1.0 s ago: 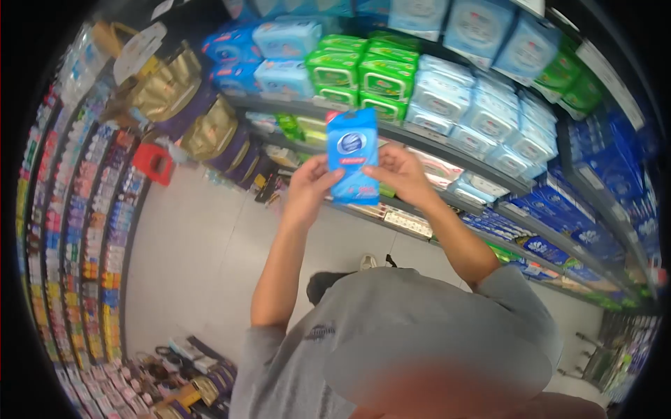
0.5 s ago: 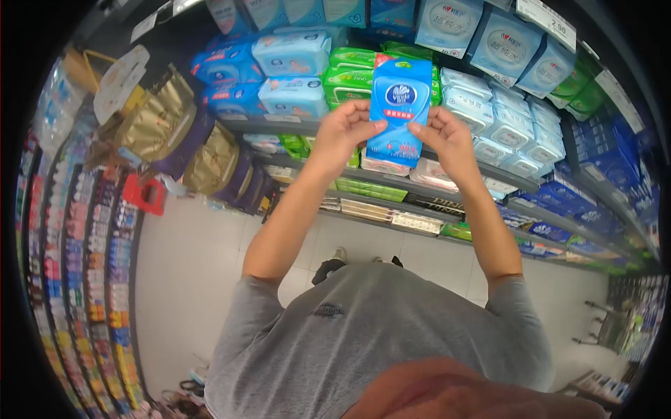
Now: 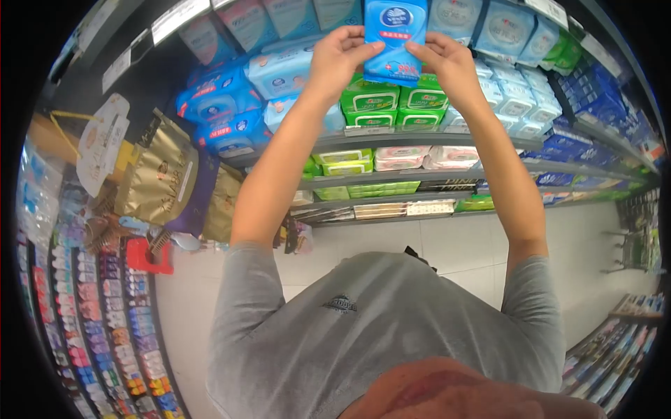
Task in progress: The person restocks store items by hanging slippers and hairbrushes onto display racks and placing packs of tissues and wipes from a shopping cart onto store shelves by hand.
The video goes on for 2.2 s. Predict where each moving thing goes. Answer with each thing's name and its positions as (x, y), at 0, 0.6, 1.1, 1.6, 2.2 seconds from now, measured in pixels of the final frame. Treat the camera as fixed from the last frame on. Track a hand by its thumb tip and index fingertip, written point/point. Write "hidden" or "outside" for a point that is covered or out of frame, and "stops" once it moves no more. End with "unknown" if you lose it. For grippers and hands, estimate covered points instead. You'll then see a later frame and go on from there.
blue pack of wet wipes: (394, 38) (405, 31) (414, 35) (405, 19) (387, 20)
left hand: (380, 45)/(375, 33) (394, 35)/(382, 23) (404, 43)/(390, 27) (395, 21)/(379, 8) (371, 13)/(368, 7)
right hand: (410, 45)/(408, 38) (420, 37)/(417, 31) (430, 46)/(428, 37) (426, 21)/(421, 15) (412, 10)/(414, 10)

